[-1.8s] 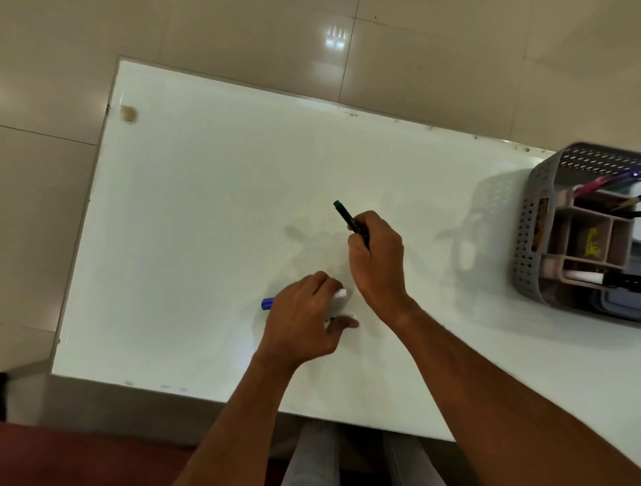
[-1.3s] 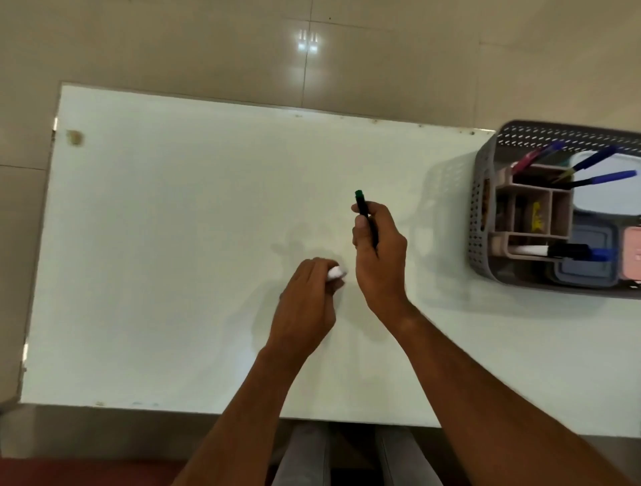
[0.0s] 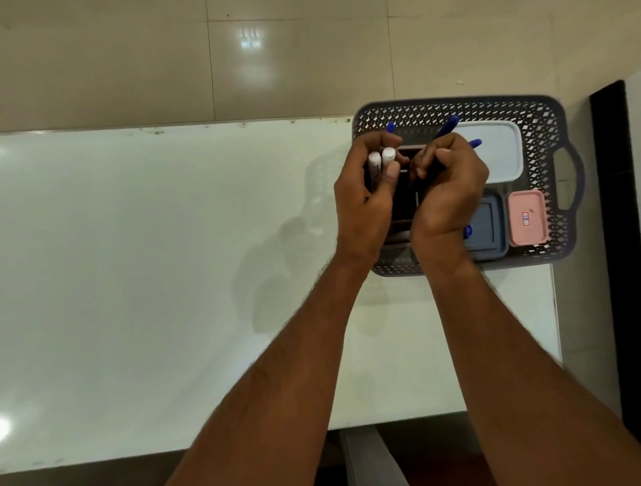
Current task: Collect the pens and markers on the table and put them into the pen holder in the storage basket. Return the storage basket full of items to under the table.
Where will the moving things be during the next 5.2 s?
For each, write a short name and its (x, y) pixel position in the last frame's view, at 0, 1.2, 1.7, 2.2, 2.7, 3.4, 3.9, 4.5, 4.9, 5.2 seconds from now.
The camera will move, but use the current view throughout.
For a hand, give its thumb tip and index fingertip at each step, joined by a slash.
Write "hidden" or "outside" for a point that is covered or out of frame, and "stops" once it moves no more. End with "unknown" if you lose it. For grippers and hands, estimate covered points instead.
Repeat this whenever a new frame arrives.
black pen with green cap: (429, 172) (424, 160) (419, 166) (412, 168) (402, 184) (423, 167) (598, 92) outside outside outside
pair of white markers: (382, 167) (379, 175) (379, 180) (374, 181) (363, 197) (352, 189) (480, 154) outside (561, 25) outside
gray perforated storage basket: (464, 184) (464, 184) (464, 184) (457, 183) (449, 199) (486, 210) (638, 147) outside outside outside
left hand: (386, 167)/(385, 149) (369, 172)/(375, 146) (344, 192)/(341, 175) (361, 192)/(360, 174) (354, 213)/(356, 190) (333, 218)/(349, 179) (539, 195)/(548, 128) outside outside outside
right hand: (437, 155)/(427, 161) (463, 149)/(457, 135) (588, 175)/(607, 159) (562, 204)/(564, 185) (562, 217)/(560, 195) outside outside outside outside outside

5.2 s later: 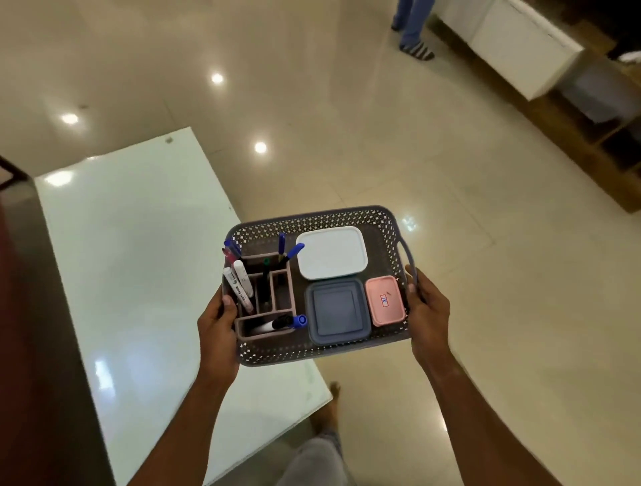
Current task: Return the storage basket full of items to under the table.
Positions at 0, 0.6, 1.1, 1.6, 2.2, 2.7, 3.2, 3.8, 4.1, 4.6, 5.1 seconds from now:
black pen with green cap: (265, 271) (261, 238) (281, 267) (332, 315) (348, 322) (328, 339) hidden hidden hidden hidden hidden
pair of white markers: (240, 285) (247, 266) (282, 301) (341, 338) (364, 331) (339, 349) (310, 365) hidden hidden hidden hidden
gray perforated storage basket: (317, 286) (309, 220) (311, 229) (340, 274) (344, 288) (321, 312) (298, 327) stops
left hand: (226, 296)/(235, 277) (246, 272)/(237, 255) (297, 306)/(279, 302) (362, 339)/(345, 343) (374, 327)/(361, 330) (348, 347)/(339, 353) (316, 364)/(312, 362) (352, 329)/(349, 334) (353, 322)/(352, 328) (346, 285)/(352, 285) (346, 285)/(346, 284)
right hand: (409, 290)/(406, 271) (371, 189)/(361, 178) (337, 169)/(326, 163) (336, 212)/(323, 212) (330, 240)/(317, 244) (313, 267)/(299, 273) (290, 288)/(276, 295) (272, 295)/(268, 300) (272, 297)/(265, 296) (340, 310)/(341, 320) (365, 310)/(364, 309)

